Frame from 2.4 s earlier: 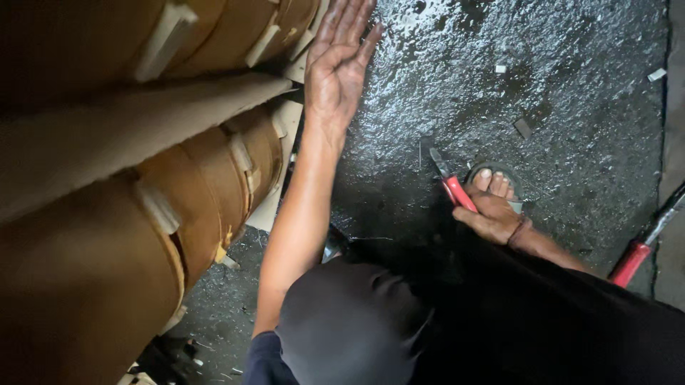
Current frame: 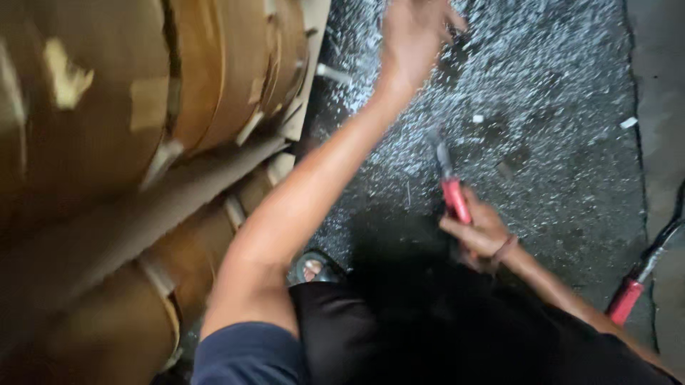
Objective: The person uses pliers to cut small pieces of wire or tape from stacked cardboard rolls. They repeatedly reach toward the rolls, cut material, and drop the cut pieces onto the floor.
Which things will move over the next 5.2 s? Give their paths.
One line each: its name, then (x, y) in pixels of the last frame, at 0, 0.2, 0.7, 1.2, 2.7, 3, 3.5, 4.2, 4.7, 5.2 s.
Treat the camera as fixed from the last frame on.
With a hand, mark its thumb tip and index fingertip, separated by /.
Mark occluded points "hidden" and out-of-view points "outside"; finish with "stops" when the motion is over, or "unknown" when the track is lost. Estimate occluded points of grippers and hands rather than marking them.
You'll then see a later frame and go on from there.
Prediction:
small red-handled pliers: (452, 187) (446, 170) (430, 122) (410, 104) (420, 92) (468, 36) outside (459, 20) (395, 186) (362, 209)
left hand: outside/(453, 2) (559, 120)/(580, 69) (418, 114)/(400, 104) (390, 73)/(367, 62) (403, 66)/(391, 65) (445, 45)/(427, 33) outside (474, 52)/(449, 28) (387, 244)/(385, 233) (339, 198)/(332, 184)
right hand: (440, 222)/(447, 202) (436, 201)/(444, 186) (435, 154)/(441, 128) (419, 138)/(421, 99) (446, 124)/(455, 108) (478, 72)/(476, 59) outside (449, 40)/(446, 57) (411, 215)/(410, 193) (381, 235)/(375, 203)

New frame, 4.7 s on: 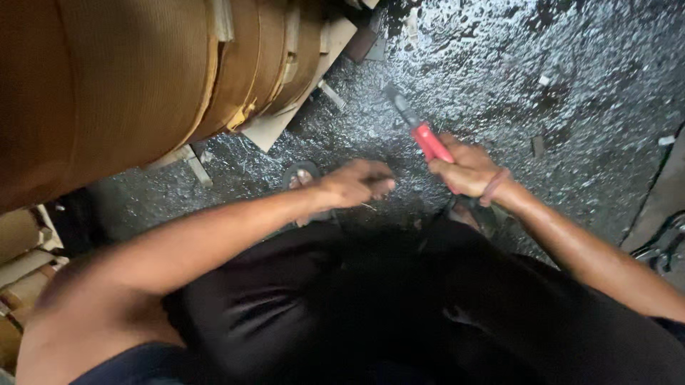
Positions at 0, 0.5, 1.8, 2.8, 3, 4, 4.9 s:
small red-handled pliers: (423, 134) (382, 143) (378, 139) (351, 152) (364, 150) (393, 138) (397, 138)
large red-handled cable cutters: (664, 248) (664, 248) (664, 248) (645, 282) (633, 281) outside outside
left hand: (395, 185)/(391, 177) (367, 121)/(358, 108) (391, 131)/(396, 126) (376, 147)/(373, 143) (392, 146)/(388, 139) (420, 142)/(415, 134) (422, 147)/(418, 138)
right hand: (430, 166)/(432, 148) (393, 175)/(397, 143) (363, 207)/(387, 153) (626, 280)/(664, 303) (580, 247)/(616, 252) outside (654, 201)/(679, 230)

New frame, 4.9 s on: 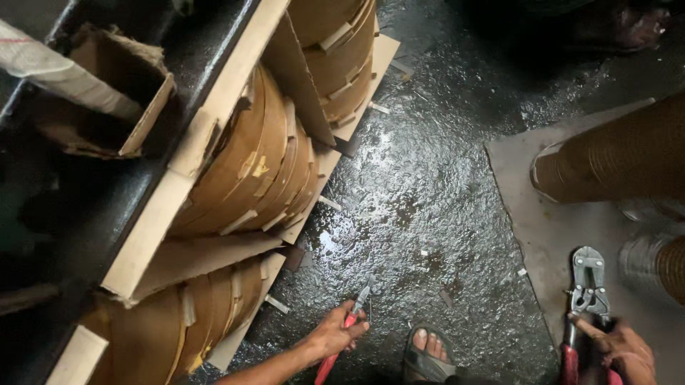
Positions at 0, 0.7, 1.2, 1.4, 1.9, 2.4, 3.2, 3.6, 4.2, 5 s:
small red-handled pliers: (347, 323) (344, 329) (340, 331) (364, 336) (426, 339) outside hidden hidden hidden hidden
large red-handled cable cutters: (589, 315) (584, 327) (567, 325) (559, 321) (513, 322) outside hidden hidden hidden hidden
left hand: (368, 326)/(364, 318) (349, 342)/(346, 323) (352, 336)/(349, 304) (367, 346)/(365, 321) (446, 353)/(419, 299) outside outside outside unknown
right hand: (564, 317)/(601, 337) (557, 313)/(607, 317) (528, 291)/(552, 319) (511, 294)/(544, 327) (455, 325)/(505, 339) outside unknown

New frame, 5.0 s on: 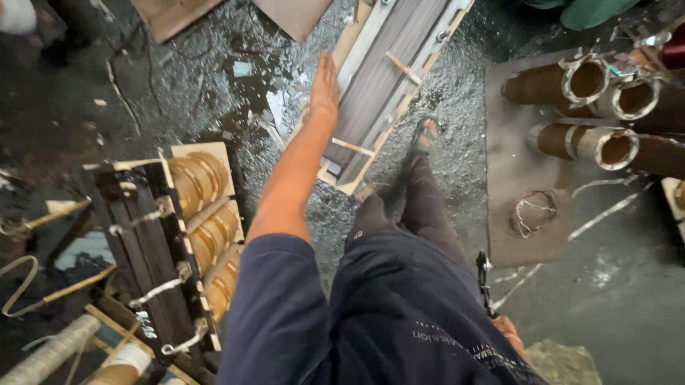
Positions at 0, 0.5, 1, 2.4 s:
small red-handled pliers: hidden hidden (533, 236) (512, 249)
large red-handled cable cutters: (487, 297) (520, 253) (538, 225) (518, 241)
left hand: (305, 103)/(324, 73) (311, 120)/(305, 120) outside outside
right hand: (478, 307)/(486, 318) (506, 253)/(516, 267) (520, 226)/(526, 238) (502, 238)/(508, 252)

